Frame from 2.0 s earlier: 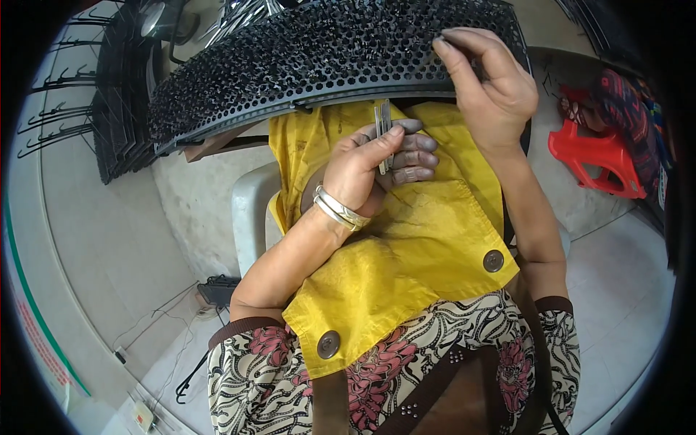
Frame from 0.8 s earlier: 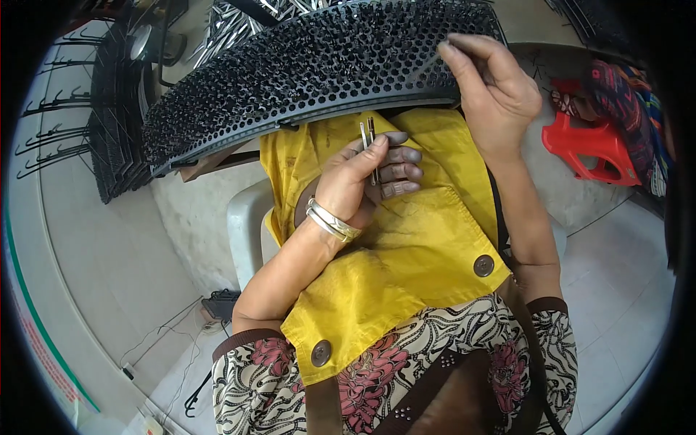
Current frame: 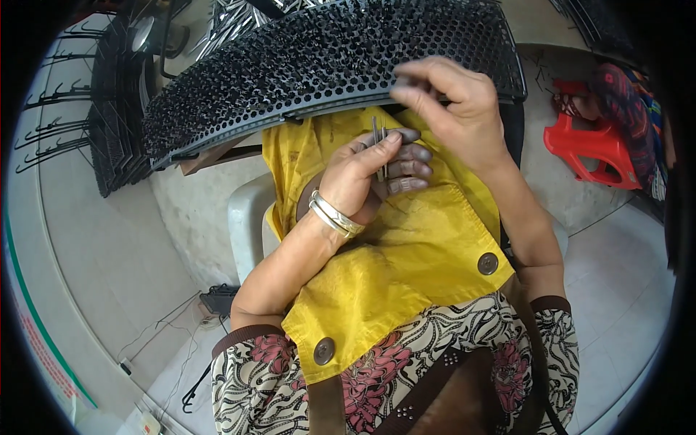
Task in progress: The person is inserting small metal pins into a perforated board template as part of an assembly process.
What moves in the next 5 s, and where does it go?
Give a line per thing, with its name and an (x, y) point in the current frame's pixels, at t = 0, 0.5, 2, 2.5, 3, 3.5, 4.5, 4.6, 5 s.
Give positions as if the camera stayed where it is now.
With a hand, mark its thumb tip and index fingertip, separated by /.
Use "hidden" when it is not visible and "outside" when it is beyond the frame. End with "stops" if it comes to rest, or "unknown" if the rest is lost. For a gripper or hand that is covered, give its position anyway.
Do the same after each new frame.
left hand: (394, 132)/(413, 137) (410, 143)/(433, 146) (420, 153)/(430, 141) (416, 158)/(427, 148) (435, 117)/(440, 108) outside outside outside outside
right hand: (407, 92)/(404, 80) (418, 99)/(415, 87) (435, 41)/(441, 34) (421, 75)/(414, 63) outside (511, 9)/(514, 9) stops

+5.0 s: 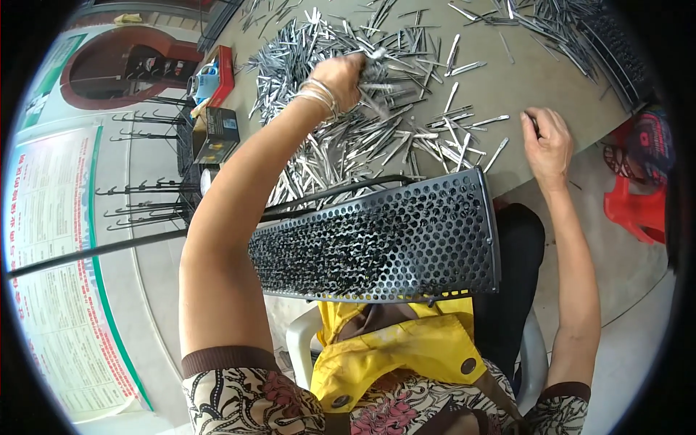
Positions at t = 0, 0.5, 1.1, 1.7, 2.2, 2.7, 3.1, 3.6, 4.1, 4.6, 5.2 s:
large bundle of metal pins: (368, 74) (313, 57) (262, 85) (400, 354) (390, 352) (351, 313) (365, 311) (397, 290) (381, 303) (389, 311) (389, 305)
metal pin: hidden hidden hidden hidden hidden hidden hidden hidden hidden (407, 308) (429, 221)
left hand: (356, 86)/(357, 67) (327, 73)/(312, 65) (287, 58)/(283, 69) (427, 358)/(423, 351) (405, 349)/(407, 347) (341, 299)/(345, 297) (381, 329)/(363, 311) (406, 310)/(407, 303) (397, 312)/(399, 312) (405, 327)/(407, 320) (403, 313)/(404, 308)
right hand: (526, 115)/(530, 114) (525, 116)/(530, 115) (532, 112)/(536, 110) (380, 306)/(387, 279) (390, 315)/(390, 298) (383, 321)/(364, 312) (399, 302)/(378, 295) (424, 290)/(403, 280) (414, 301)/(411, 292) (412, 307)/(414, 294) (434, 222)/(440, 206)

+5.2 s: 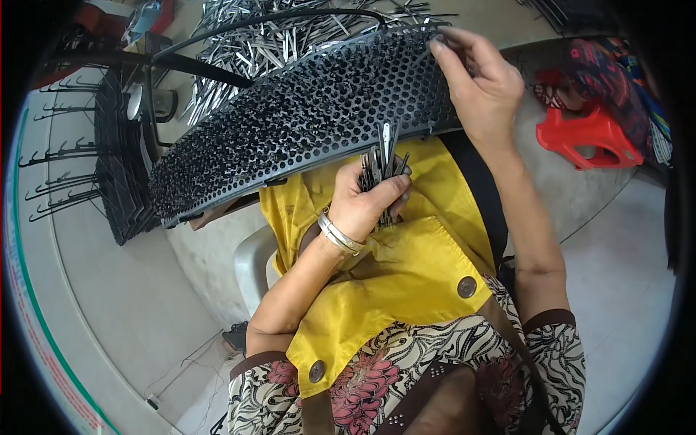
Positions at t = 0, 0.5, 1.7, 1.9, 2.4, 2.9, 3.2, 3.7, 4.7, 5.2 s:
metal pin: (431, 49) (407, 37) hidden hidden hidden hidden hidden hidden hidden hidden
metal pin: hidden hidden (413, 126) (423, 62) hidden hidden hidden hidden hidden hidden
metal pin: hidden hidden hidden hidden hidden (405, 142) (407, 142) (409, 143) (414, 85) hidden
left hand: (405, 179)/(403, 175) (409, 174)/(408, 165) (416, 174)/(421, 167) (413, 176)/(418, 168) (415, 177)/(420, 170) (418, 176)/(420, 167) (419, 175)/(419, 162) (422, 178)/(421, 167) (407, 176)/(407, 152) (409, 177)/(411, 152)
right hand: (437, 48)/(442, 32) (415, 33)/(416, 19) (421, 101)/(421, 101) (435, 49)/(432, 46) (390, 52)/(389, 45) (401, 131)/(399, 123) (412, 124)/(409, 115) (417, 122)/(413, 118) (421, 60)/(425, 60) (392, 47)/(399, 45)

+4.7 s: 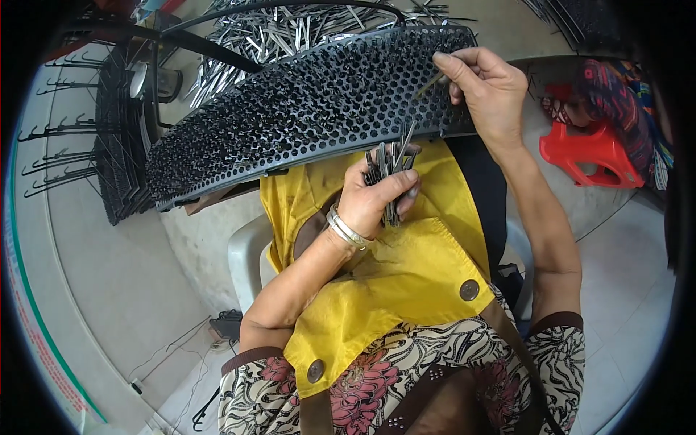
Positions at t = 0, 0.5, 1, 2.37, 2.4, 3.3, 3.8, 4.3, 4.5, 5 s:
metal pin: hidden hidden hidden hidden hidden (416, 159) (428, 141) (425, 61) hidden hidden
left hand: (412, 175)/(415, 151) (415, 177)/(418, 152) (415, 173)/(419, 149) (425, 179)/(427, 158) (422, 177)/(425, 157) (417, 171)/(421, 155) (419, 168)/(418, 165) (419, 168)/(418, 168) (419, 169)/(418, 169) (425, 174)/(424, 174)
right hand: (438, 60)/(442, 61) (411, 44)/(417, 43) (411, 110)/(412, 103) (429, 110)/(429, 102) (437, 98)/(437, 92) (427, 95)/(429, 87) (448, 113)/(445, 106) (443, 54)/(443, 46) (427, 61)/(422, 55) (425, 54)/(430, 57)

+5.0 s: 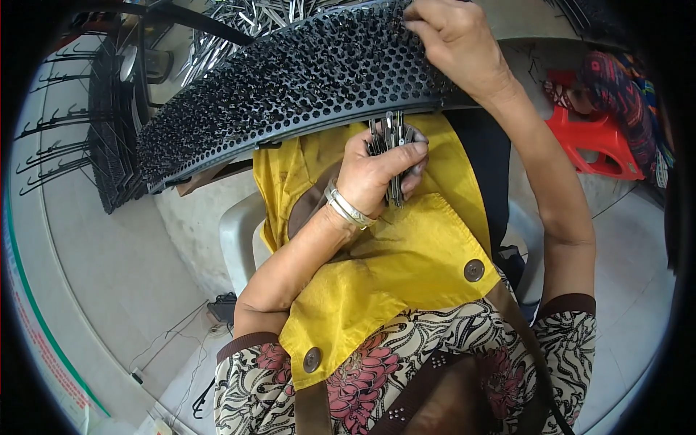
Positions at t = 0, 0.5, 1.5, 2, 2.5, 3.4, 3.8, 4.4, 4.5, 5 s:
large bundle of metal pins: (390, 156) (389, 155) (384, 158) (385, 170) (385, 212) (383, 147) (411, 118) (410, 145) (408, 146) (406, 139)
metal pin: hidden hidden hidden (409, 157) (452, 32) hidden hidden hidden hidden hidden
metal pin: hidden hidden hidden hidden hidden (422, 138) (453, 110) (454, 8) hidden hidden
left hand: (422, 146)/(421, 146) (420, 146)/(420, 144) (417, 154)/(411, 148) (415, 166)/(412, 143) (409, 232)/(414, 201) (416, 142)/(408, 128) (442, 109)/(430, 99) (431, 138)/(432, 118) (431, 136)/(430, 118) (437, 133)/(427, 121)
right hand: (421, 23)/(427, 26) (421, 19)/(420, 18) (408, 143)/(403, 134) (417, 143)/(415, 140) (476, 26)/(475, 23) (437, 116)/(429, 105) (462, 98)/(459, 93) (458, 10)/outside (446, 8)/outside (436, 33)/(425, 22)

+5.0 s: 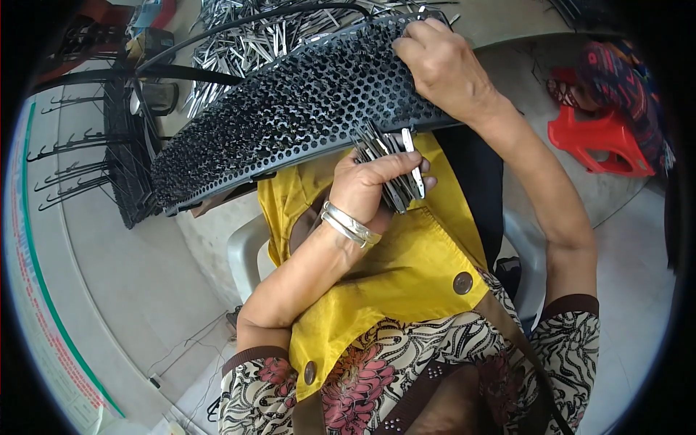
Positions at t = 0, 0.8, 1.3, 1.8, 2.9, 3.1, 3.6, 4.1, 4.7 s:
metal pin: (413, 161) (422, 16) hidden hidden hidden hidden hidden hidden hidden
metal pin: hidden (414, 140) (415, 139) (427, 112) hidden hidden hidden hidden hidden
metal pin: hidden hidden hidden hidden (422, 154) (439, 77) hidden hidden hidden
right hand: (414, 52)/(401, 42) (429, 30)/(430, 18) (402, 54)/(398, 50) (431, 77)/(432, 64) (413, 120)/(411, 111) (442, 48)/(444, 40) (412, 27)/(418, 20) (405, 35)/(409, 34) (405, 39)/(416, 33)

